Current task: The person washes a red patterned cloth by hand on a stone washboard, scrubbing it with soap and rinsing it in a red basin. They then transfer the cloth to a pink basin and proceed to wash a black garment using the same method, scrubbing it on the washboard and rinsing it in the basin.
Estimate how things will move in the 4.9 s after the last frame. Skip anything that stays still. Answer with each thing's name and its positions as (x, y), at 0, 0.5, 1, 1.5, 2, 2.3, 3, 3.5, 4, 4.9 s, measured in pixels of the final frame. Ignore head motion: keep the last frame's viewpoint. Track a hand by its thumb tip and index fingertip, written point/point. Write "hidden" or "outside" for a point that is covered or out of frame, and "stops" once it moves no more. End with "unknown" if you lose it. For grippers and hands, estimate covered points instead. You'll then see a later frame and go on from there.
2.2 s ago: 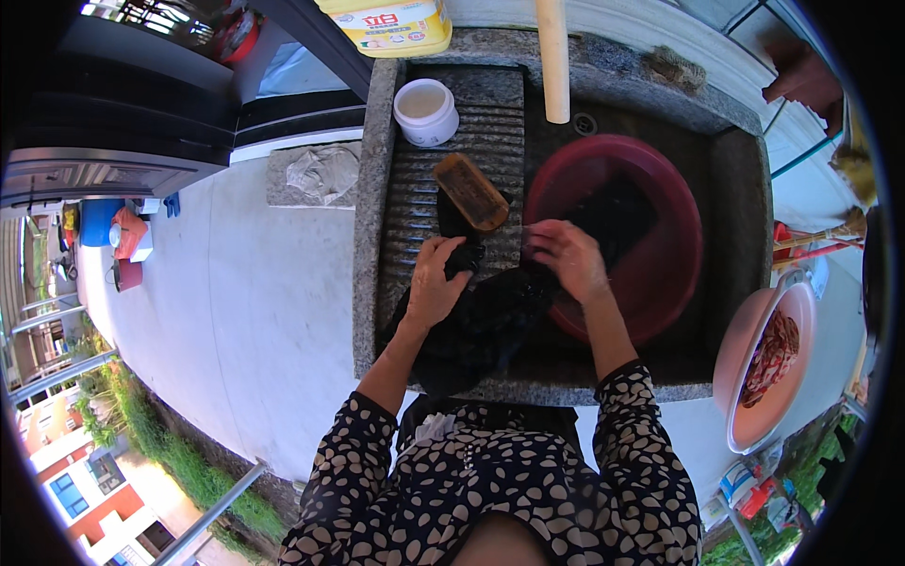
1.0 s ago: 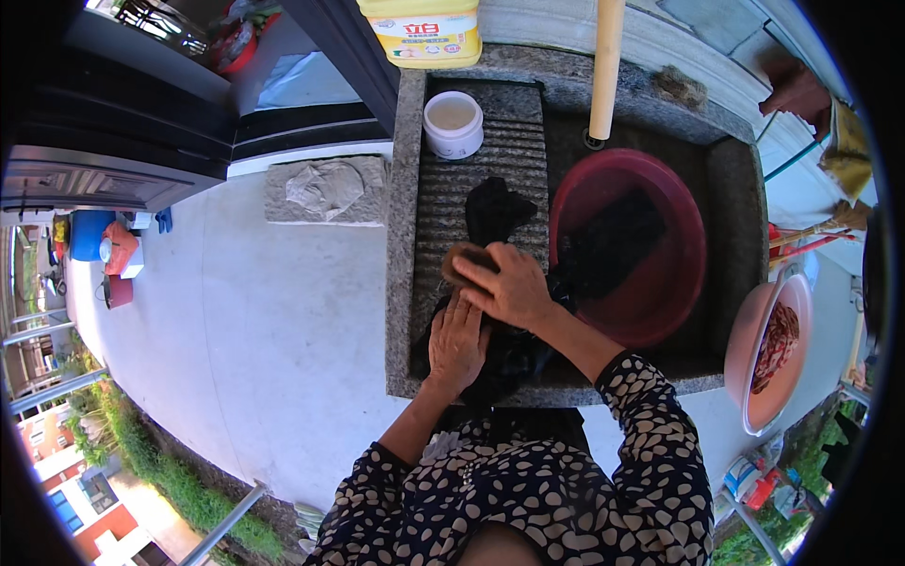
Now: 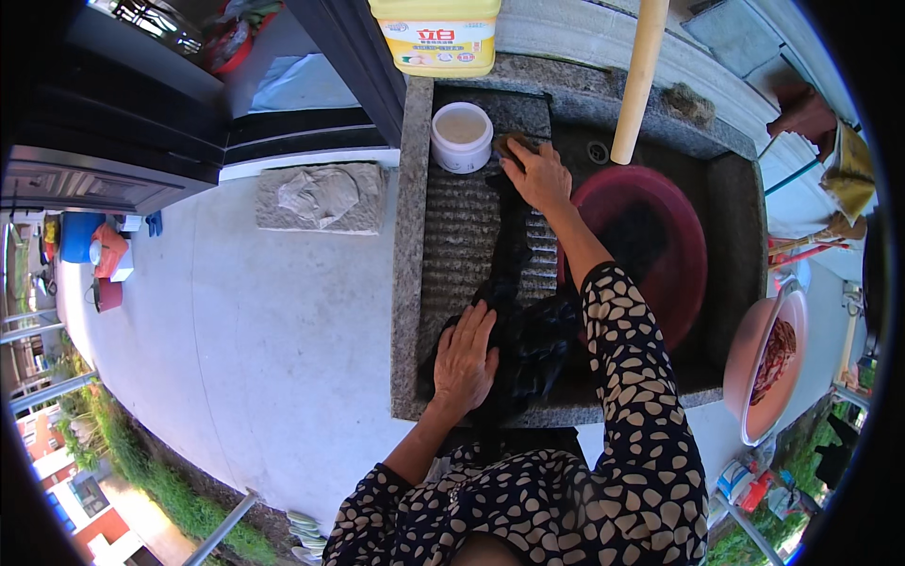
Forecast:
wooden scrub brush: (522, 151) (523, 132) stops
black garment: (518, 328) (519, 329) (515, 329) (509, 337) (512, 347) (503, 359) (501, 366) (508, 306) (504, 305) (514, 328)
left hand: (492, 350)/(490, 312) (490, 351)/(490, 313) (491, 344)/(483, 306) (496, 328)/(475, 281) (498, 322)/(482, 275) (498, 312)/(476, 264) (492, 313)/(477, 263) (536, 370)/(541, 333) (526, 370)/(537, 348) (485, 268)/(468, 224)
right hand: (505, 167)/(511, 144) (501, 146)/(507, 118) (491, 219)/(501, 206) (480, 226)/(497, 234) (486, 238)/(500, 239) (475, 289)/(493, 291) (485, 287)/(495, 285) (491, 242)/(500, 237) (470, 236)/(485, 232) (595, 216)/(568, 218)

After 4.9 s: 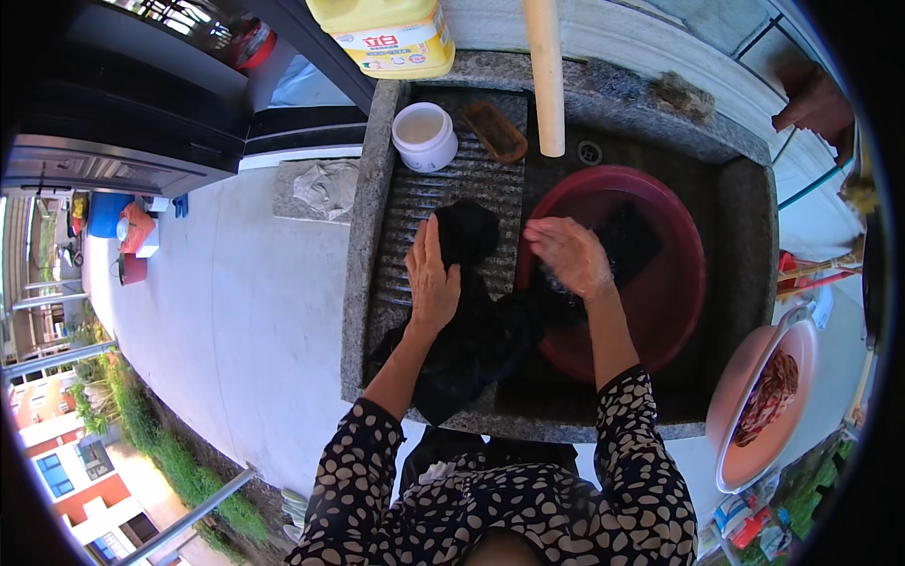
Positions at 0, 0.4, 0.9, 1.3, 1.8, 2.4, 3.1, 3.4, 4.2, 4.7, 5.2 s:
black garment: (472, 328) (481, 341) (482, 331) (460, 363) (454, 369) (452, 372) (468, 351) (472, 342) (521, 341) (675, 368) (671, 330)
left hand: (451, 266)/(432, 220) (476, 299)/(450, 275) (468, 301)/(444, 259) (461, 310)/(444, 263) (467, 314)/(450, 264) (472, 355)/(441, 285) (467, 334)/(444, 275) (466, 336)/(451, 276) (508, 353)/(499, 336) (651, 397)/(679, 347) (619, 367)/(614, 355)
right hand: (573, 220)/(543, 220) (601, 220)/(584, 218) (487, 213)/(476, 219) (435, 310)/(450, 308) (437, 291)/(453, 296) (441, 294)/(453, 302) (455, 229)/(467, 240) (499, 233)/(496, 224) (644, 332)/(640, 331) (750, 369)/(750, 363) (753, 313)/(756, 307)

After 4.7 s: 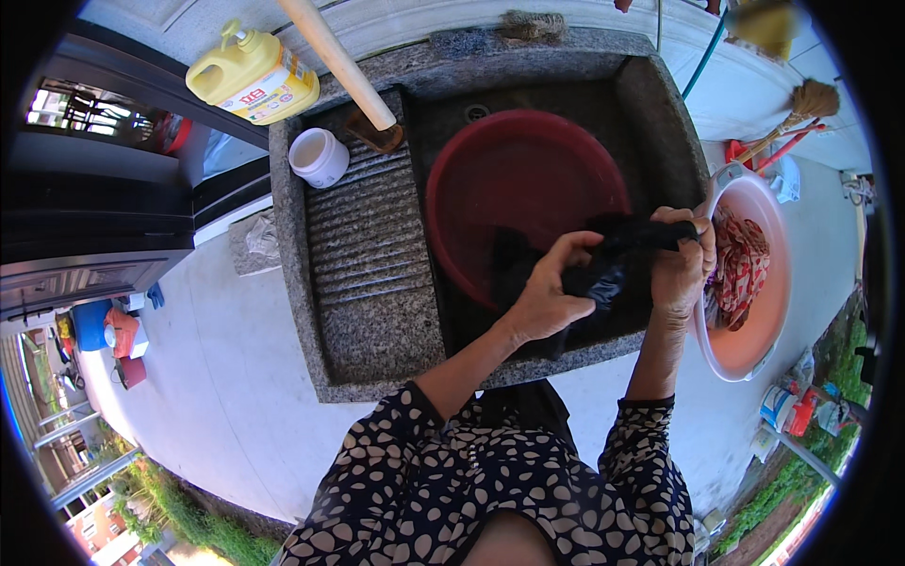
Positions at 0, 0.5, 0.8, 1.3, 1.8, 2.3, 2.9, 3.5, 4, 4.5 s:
black garment: (597, 269) (588, 237) (528, 259) (507, 254) (518, 250) (515, 273) (406, 280) (404, 272) (397, 273) (404, 267)
left hand: (586, 305)/(595, 248) (557, 293)/(549, 284) (497, 268)/(494, 270) (459, 275)/(464, 277) (462, 282)/(466, 286) (457, 346)/(460, 338) (377, 337)/(381, 340) (367, 334)/(363, 340) (391, 341)/(387, 319) (405, 351)/(394, 328)
right hand: (682, 238)/(679, 233) (666, 186)/(667, 179) (548, 161)/(551, 136) (549, 191)/(549, 186) (542, 193)/(538, 183) (585, 177)/(570, 178) (364, 170)/(365, 161) (437, 200)/(441, 194) (353, 189)/(350, 173) (339, 178)/(343, 168)

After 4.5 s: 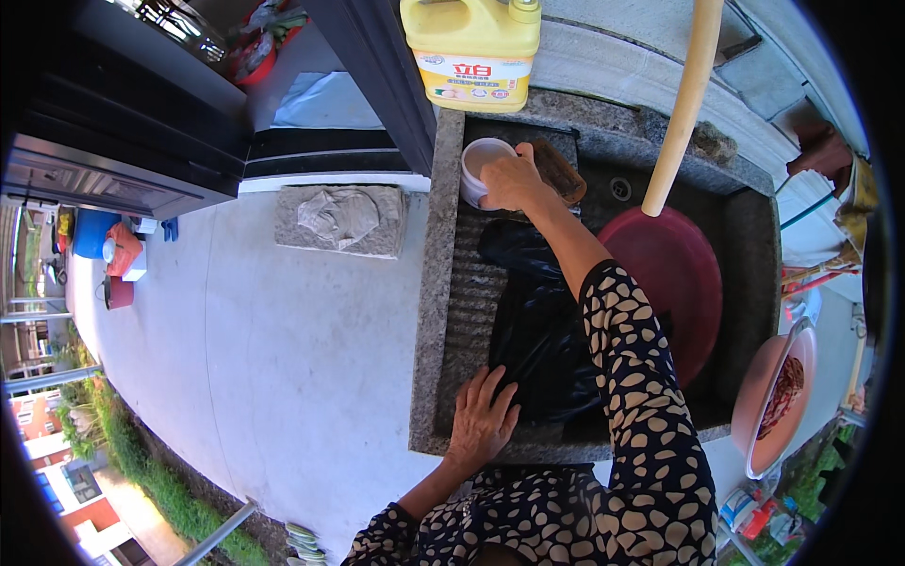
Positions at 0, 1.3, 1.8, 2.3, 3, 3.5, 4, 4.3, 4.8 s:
black garment: (540, 325) (535, 349) (534, 328) (536, 319) (538, 341) (525, 355) (522, 336) (528, 339) (530, 348)
left hand: (515, 409)/(514, 385) (527, 426)/(531, 395) (526, 423)/(531, 396) (519, 419)/(527, 402) (519, 423)/(517, 416) (527, 420)/(511, 420) (497, 373)/(485, 369) (486, 346)/(476, 352) (488, 358)/(481, 362)
right hand: (487, 201)/(494, 191) (505, 306)/(507, 264) (515, 359)/(515, 315) (530, 376)/(527, 337) (539, 318)/(547, 287) (485, 318)/(483, 280) (530, 256)/(536, 238) (537, 244)/(547, 238) (533, 269)/(539, 260)

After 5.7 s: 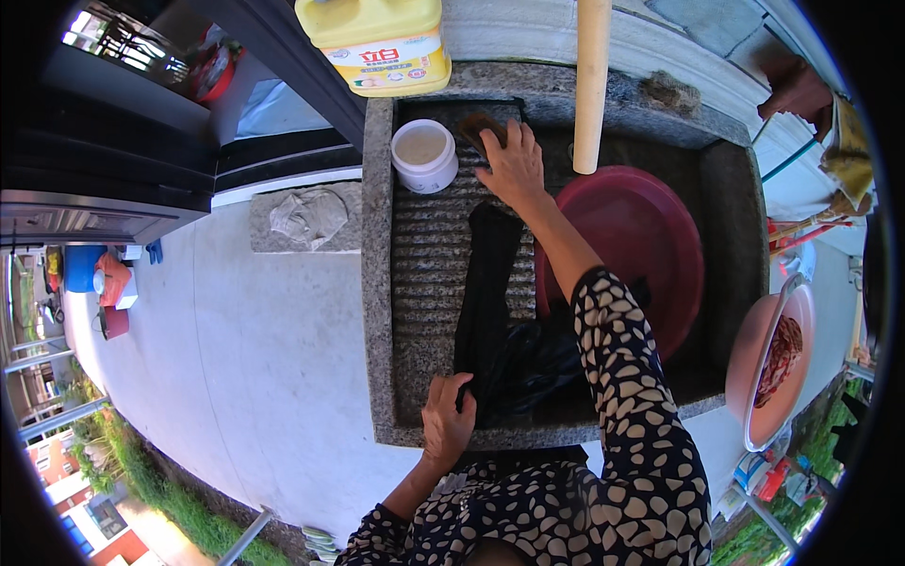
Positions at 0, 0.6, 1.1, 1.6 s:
wooden scrub brush: (488, 137) (486, 243) (492, 253) (482, 268)
left hand: (466, 393)/(467, 374) (485, 398)/(497, 372) stops
right hand: (485, 169)/(486, 135) (479, 272)/(465, 237) (484, 276)/(473, 242) (477, 293)/(462, 258)

